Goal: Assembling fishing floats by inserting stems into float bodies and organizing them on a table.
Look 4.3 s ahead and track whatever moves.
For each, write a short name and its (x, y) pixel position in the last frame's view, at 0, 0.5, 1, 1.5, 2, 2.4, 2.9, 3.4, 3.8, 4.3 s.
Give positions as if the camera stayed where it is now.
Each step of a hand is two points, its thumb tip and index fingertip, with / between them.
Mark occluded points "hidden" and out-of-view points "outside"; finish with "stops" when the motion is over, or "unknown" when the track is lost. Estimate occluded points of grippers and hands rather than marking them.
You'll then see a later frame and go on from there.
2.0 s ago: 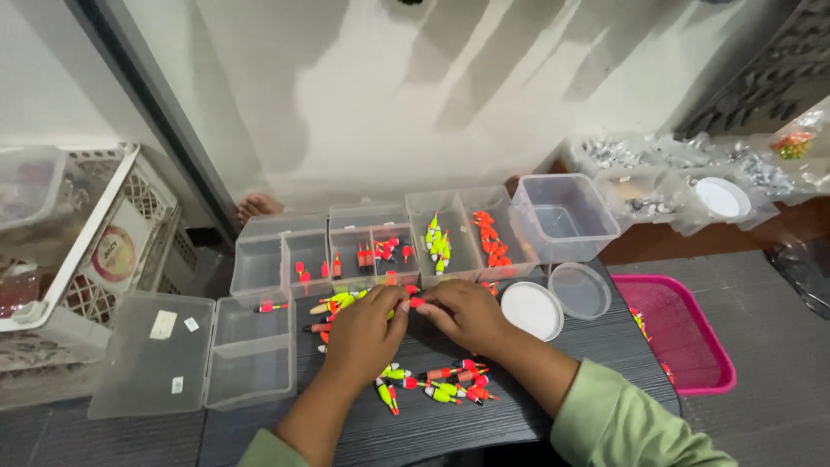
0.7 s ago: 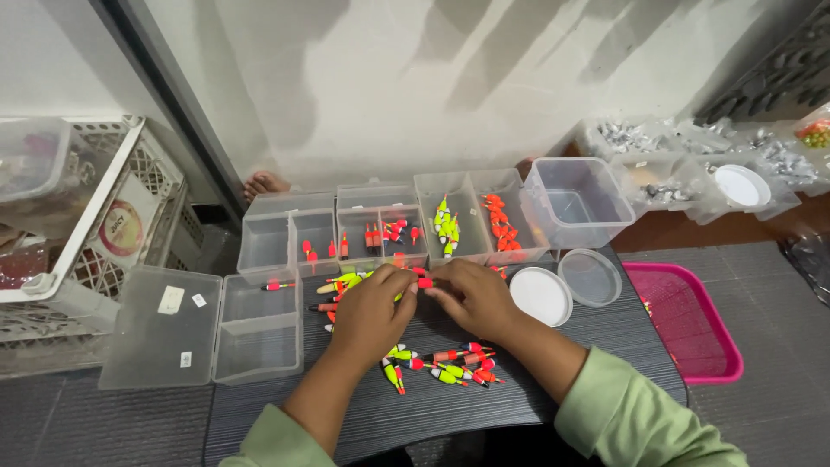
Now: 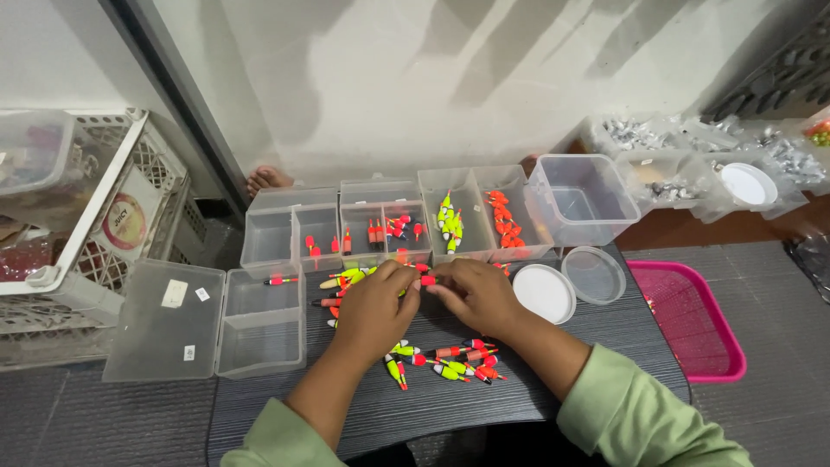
small red fishing float: (427, 280) (427, 279) (428, 278) (432, 277) (442, 261) (327, 225) stops
left hand: (412, 287)/(419, 281) (411, 288)/(417, 281) (414, 285)/(419, 282) (417, 286)/(422, 283) (415, 283)/(418, 274) (415, 283)/(413, 277) (404, 286)/(405, 278) (429, 303)/(427, 287) (426, 294)/(429, 286) (431, 299)/(431, 286)
right hand: (434, 292)/(434, 274) (432, 291)/(433, 266) (437, 287)/(437, 270) (435, 284)/(436, 271) (443, 272)/(444, 257) (342, 219)/(338, 192) (478, 289)/(474, 271) (453, 305)/(449, 287) (445, 297)/(442, 287) (446, 295)/(441, 294)

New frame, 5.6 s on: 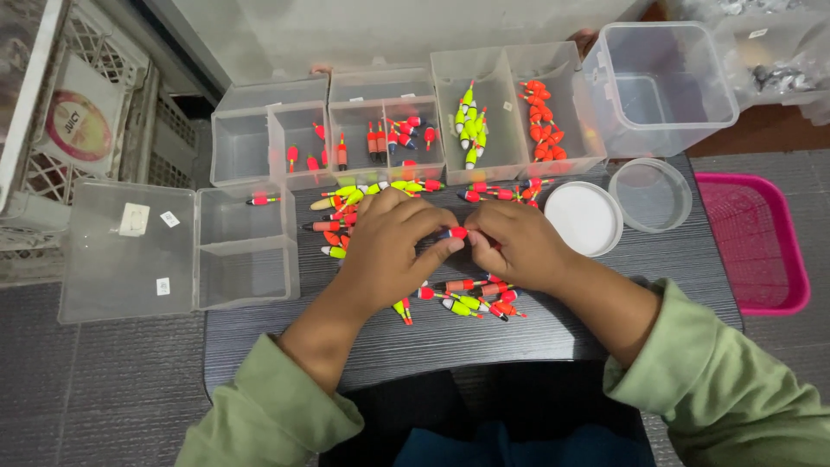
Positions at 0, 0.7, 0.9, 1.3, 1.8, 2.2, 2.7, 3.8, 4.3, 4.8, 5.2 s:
red and navy fishing float: (455, 233) (456, 233) (457, 231) (458, 230) (456, 208) (442, 188) (422, 161) stops
left hand: (460, 243)/(456, 225) (456, 243)/(454, 224) (455, 240)/(453, 224) (457, 240)/(453, 223) (448, 232)/(447, 197) (389, 199)/(400, 172) (426, 230)/(426, 225) (442, 228)/(447, 223) stops
right hand: (471, 232)/(470, 233) (469, 234)/(469, 232) (471, 231)/(469, 232) (470, 230)/(469, 228) (475, 219)/(472, 208) (428, 225)/(419, 211) (460, 228)/(453, 204) (471, 234)/(474, 211) (473, 227)/(474, 213) (471, 235)/(474, 213) (471, 237)/(475, 207)

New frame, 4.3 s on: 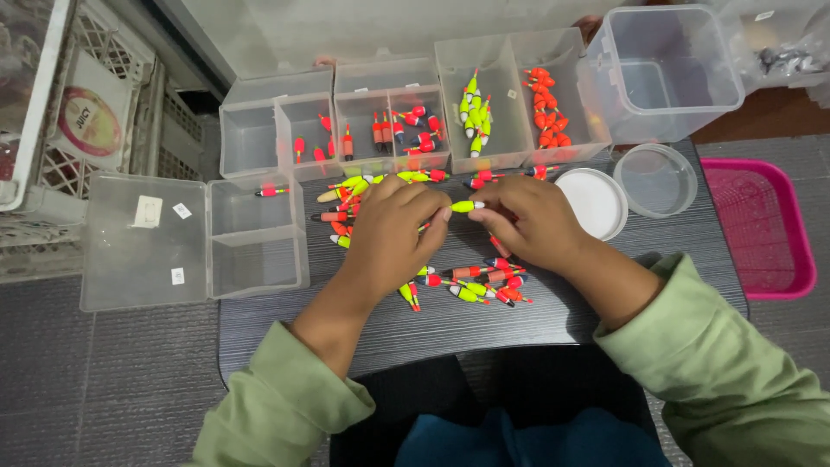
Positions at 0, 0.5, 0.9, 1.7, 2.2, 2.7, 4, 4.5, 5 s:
yellow and white fishing float: (464, 206) (465, 208) (465, 207) (466, 208) (466, 207) (493, 126) stops
left hand: (446, 211)/(451, 209) (445, 211)/(450, 209) (447, 209)/(450, 208) (447, 211)/(452, 209) (449, 211)/(452, 208) (430, 192)/(431, 164) (445, 209)/(445, 203) stops
right hand: (478, 210)/(478, 196) (475, 219)/(478, 196) (476, 221)/(479, 190) (479, 215)/(480, 197) (479, 211)/(481, 198) (507, 142)/(526, 111) (474, 212)/(478, 197) (475, 217)/(481, 184) (480, 210)/(487, 191)

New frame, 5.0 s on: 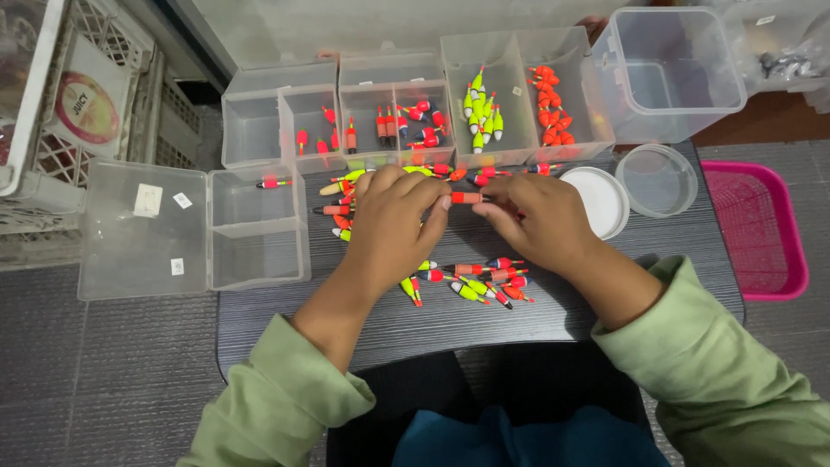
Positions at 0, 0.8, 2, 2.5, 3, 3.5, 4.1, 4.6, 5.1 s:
cylindrical orange and black fishing float: (467, 198) (469, 197) (469, 194) (387, 136) (357, 133) stops
left hand: (446, 201)/(449, 196) (446, 199)/(450, 196) (447, 197)/(451, 192) (378, 156)/(382, 146) (438, 189)/(437, 173) (457, 207)/(450, 196) (456, 209)/(454, 189) (454, 203)/(449, 193) (459, 213)/(451, 197)
right hand: (481, 205)/(489, 187) (480, 208)/(488, 188) (484, 200)/(488, 179) (501, 180)/(501, 165) (475, 198)/(477, 178) (471, 205)/(457, 195) (480, 202)/(469, 188) stops

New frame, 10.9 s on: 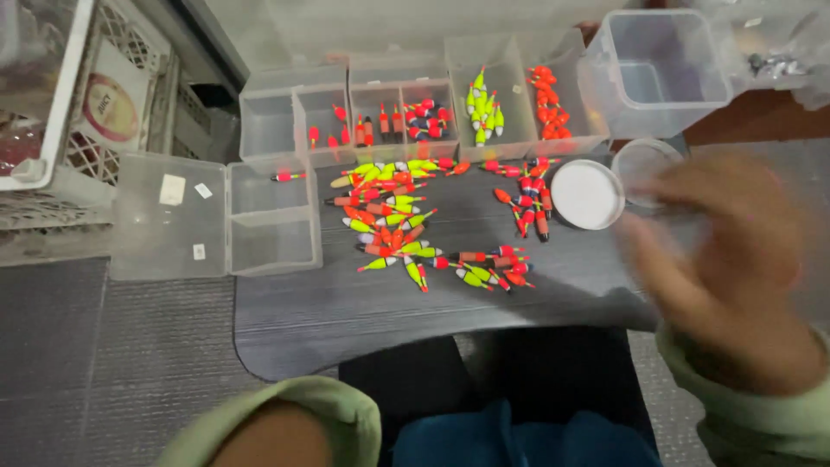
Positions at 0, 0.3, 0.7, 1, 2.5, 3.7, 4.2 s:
oval orange fishing float: hidden hidden (479, 186) (481, 186) (488, 177) (559, 122) (555, 57)
left hand: (390, 417)/(398, 427) (506, 230)/(506, 199) (486, 189)/(463, 192) (490, 201)/(478, 184) (487, 187)/(486, 175) (475, 180)/(477, 148) (471, 184)/(480, 163)
right hand: (685, 241)/(665, 202) (505, 202)/(505, 182) (484, 198)/(485, 185) (490, 196)/(493, 193) (496, 189)/(491, 182) (557, 131)/(562, 125) (515, 185)/(516, 167)

